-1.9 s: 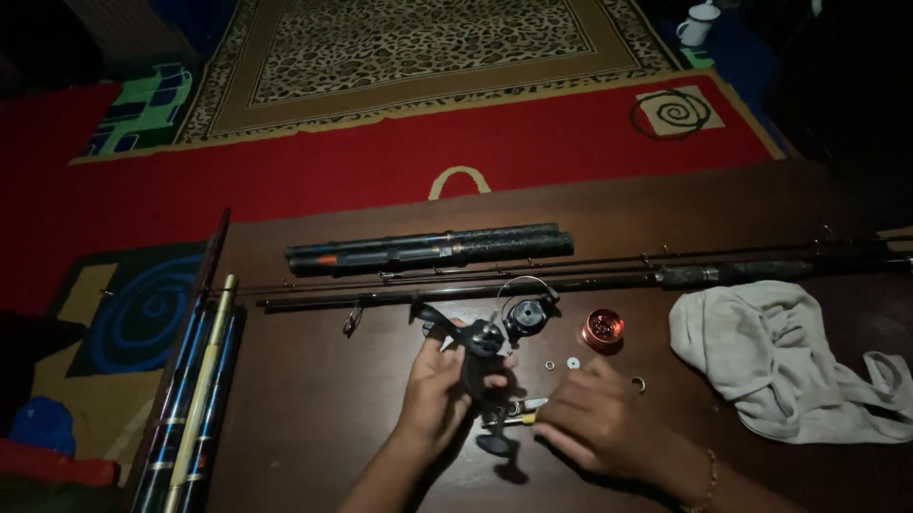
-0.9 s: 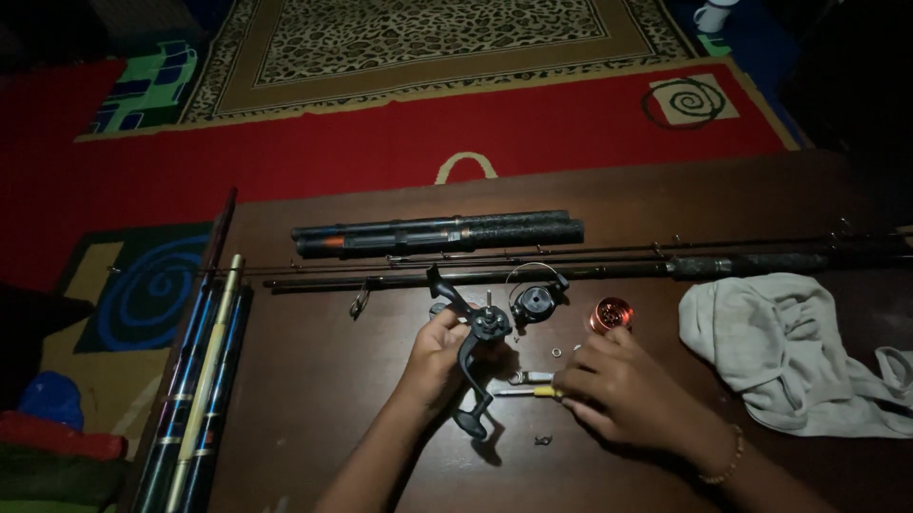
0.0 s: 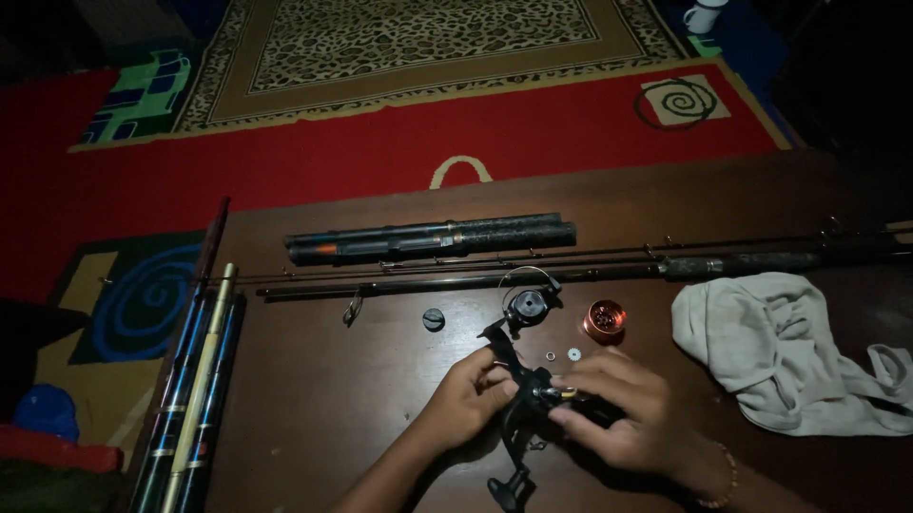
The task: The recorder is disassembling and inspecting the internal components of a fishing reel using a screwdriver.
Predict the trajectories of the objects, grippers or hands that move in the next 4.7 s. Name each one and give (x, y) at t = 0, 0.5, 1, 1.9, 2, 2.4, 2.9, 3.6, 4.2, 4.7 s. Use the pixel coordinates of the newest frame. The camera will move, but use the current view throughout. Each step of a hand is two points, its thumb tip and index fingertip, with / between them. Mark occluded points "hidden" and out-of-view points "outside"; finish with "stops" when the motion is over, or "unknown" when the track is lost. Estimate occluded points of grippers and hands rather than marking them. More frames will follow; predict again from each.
right hand: (557, 417)/(557, 382) (559, 415)/(561, 399) (560, 420)/(563, 404) (567, 419)/(560, 410) (567, 417)/(560, 410) (570, 412)/(565, 394) (565, 414)/(562, 401) (570, 422)/(568, 404) (571, 407)/(572, 399) (569, 405)/(572, 384)

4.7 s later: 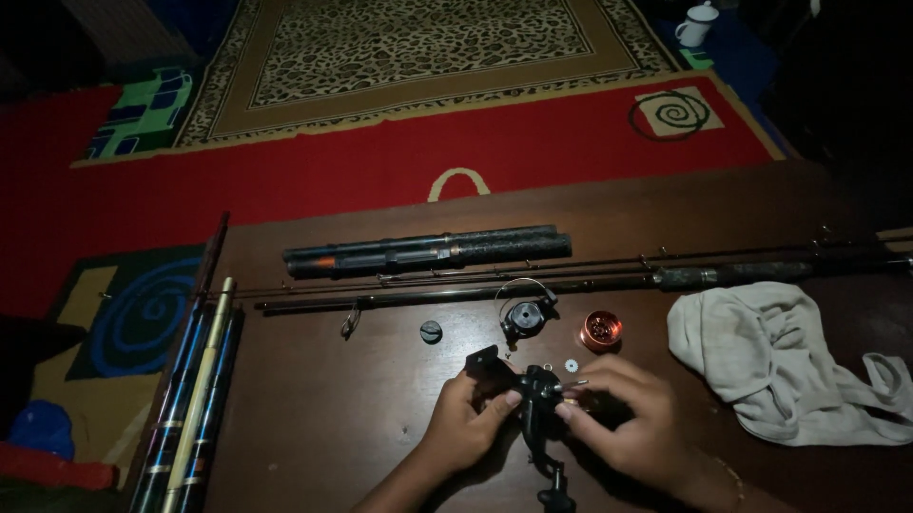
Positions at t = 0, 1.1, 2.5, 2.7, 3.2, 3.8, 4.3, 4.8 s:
black fishing reel body with crank handle: (538, 390) (541, 395) (546, 399) (547, 399) (486, 364) (495, 363) (526, 379) (529, 378)
left hand: (517, 400)/(520, 379) (518, 405)/(523, 379) (523, 411)/(526, 383) (526, 409)/(528, 385) (476, 357)/(485, 343) (482, 367)/(488, 342) (506, 387)/(507, 372) (508, 390)/(508, 378)
right hand: (566, 414)/(568, 393) (569, 425)/(568, 400) (574, 432)/(566, 391) (581, 429)/(566, 394) (558, 419)/(549, 408) (538, 455)/(536, 450) (567, 403)/(557, 383) (567, 400)/(563, 380)

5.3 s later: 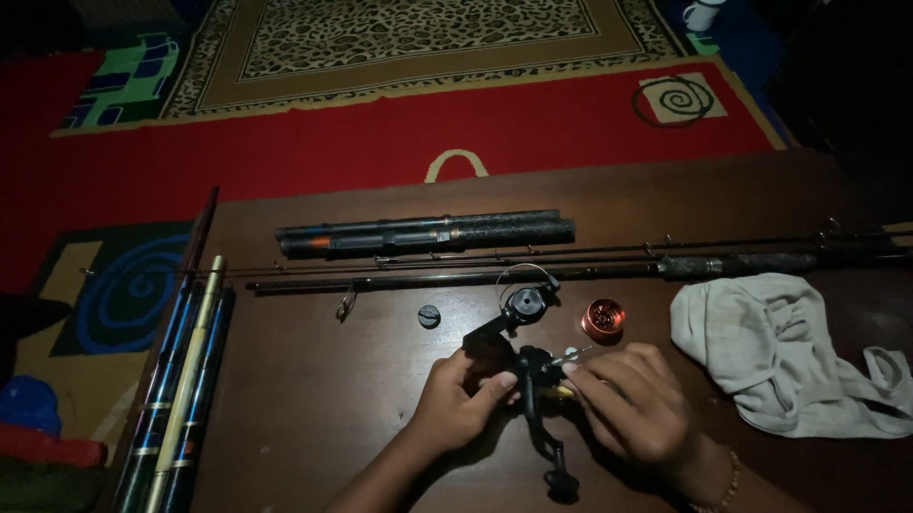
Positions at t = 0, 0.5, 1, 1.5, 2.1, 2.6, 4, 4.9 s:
black fishing reel body with crank handle: (532, 369) (535, 373) (538, 377) (539, 394) (543, 398) (543, 391) (537, 372) (542, 378)
left hand: (507, 381)/(509, 368) (514, 385)/(514, 369) (515, 390)/(516, 353) (521, 391)/(528, 369) (523, 397)/(528, 374) (520, 396)/(525, 373) (515, 384)/(516, 357) (517, 387)/(523, 363)
right hand: (574, 386)/(573, 371) (571, 394)/(569, 379) (574, 396)/(571, 382) (569, 430)/(568, 403) (561, 433)/(570, 419) (568, 423)/(572, 403) (600, 379)/(578, 369) (581, 394)/(569, 379)

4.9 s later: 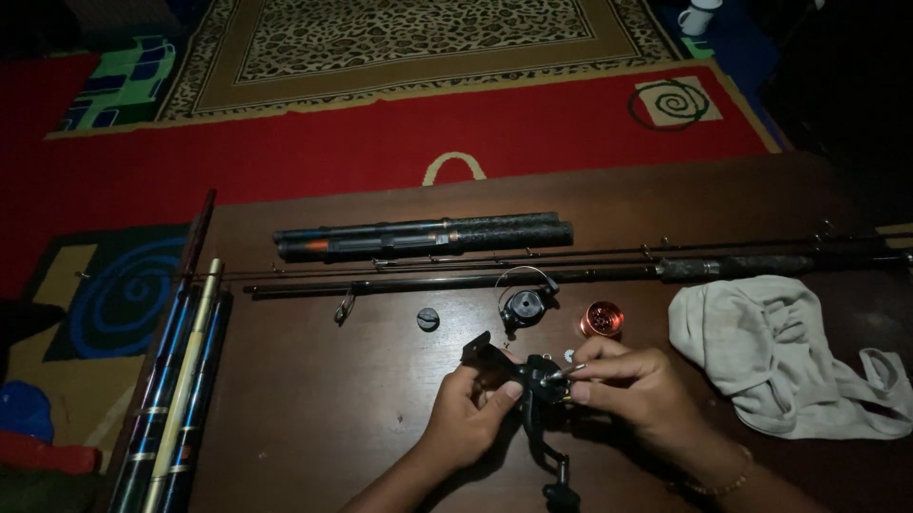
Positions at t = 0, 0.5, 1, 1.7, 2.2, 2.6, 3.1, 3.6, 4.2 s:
black fishing reel body with crank handle: (539, 380) (542, 386) (546, 392) (548, 399) (546, 396) (545, 393) (545, 404) (545, 413) (540, 412)
left hand: (514, 390)/(520, 366) (521, 394)/(526, 372) (523, 403)/(521, 389) (523, 400)/(531, 384) (521, 399)/(527, 382) (521, 400)/(527, 380) (525, 406)/(534, 382) (527, 410)/(533, 387) (526, 412)/(508, 388)
right hand: (578, 397)/(566, 381) (575, 403)/(566, 387) (578, 403)/(578, 399) (586, 393)/(581, 374) (582, 390)/(579, 375) (581, 395)/(578, 378) (580, 428)/(581, 407) (581, 436)/(579, 422) (570, 441)/(571, 409)

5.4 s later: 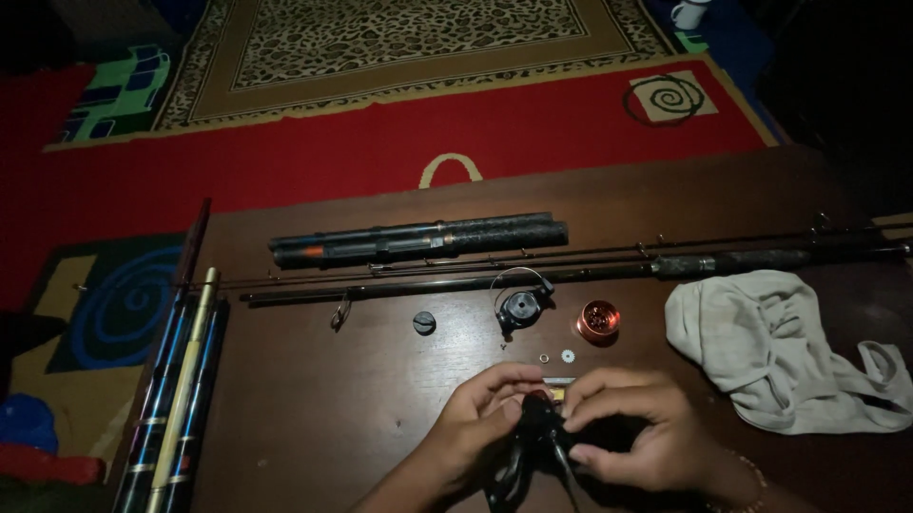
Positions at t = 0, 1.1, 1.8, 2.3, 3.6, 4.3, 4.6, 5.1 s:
left hand: (522, 409)/(543, 376) (527, 426)/(539, 399) (538, 435)/(538, 406) (539, 437)/(539, 407) (531, 434)/(520, 409) stops
right hand: (579, 460)/(572, 433) (561, 427)/(561, 410) (568, 427)/(565, 414) (571, 428)/(568, 415) (567, 424)/(565, 413) (574, 421)/(568, 408) stops

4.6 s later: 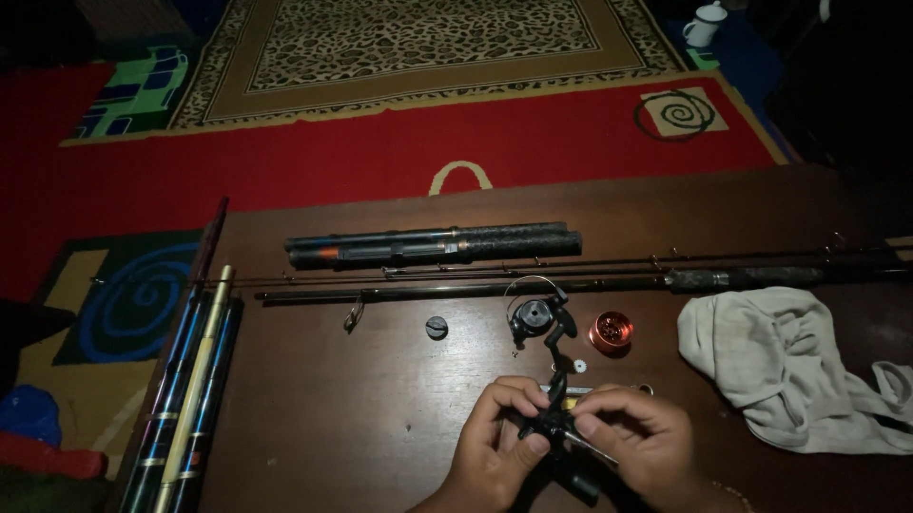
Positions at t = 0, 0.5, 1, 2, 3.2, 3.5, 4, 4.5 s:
right hand: (584, 429)/(578, 415) (586, 430)/(578, 419) (589, 436)/(580, 425) (587, 437)/(583, 425) (580, 426)/(579, 420) (583, 425)/(580, 421) (582, 424)/(569, 412) (594, 411)/(577, 401)

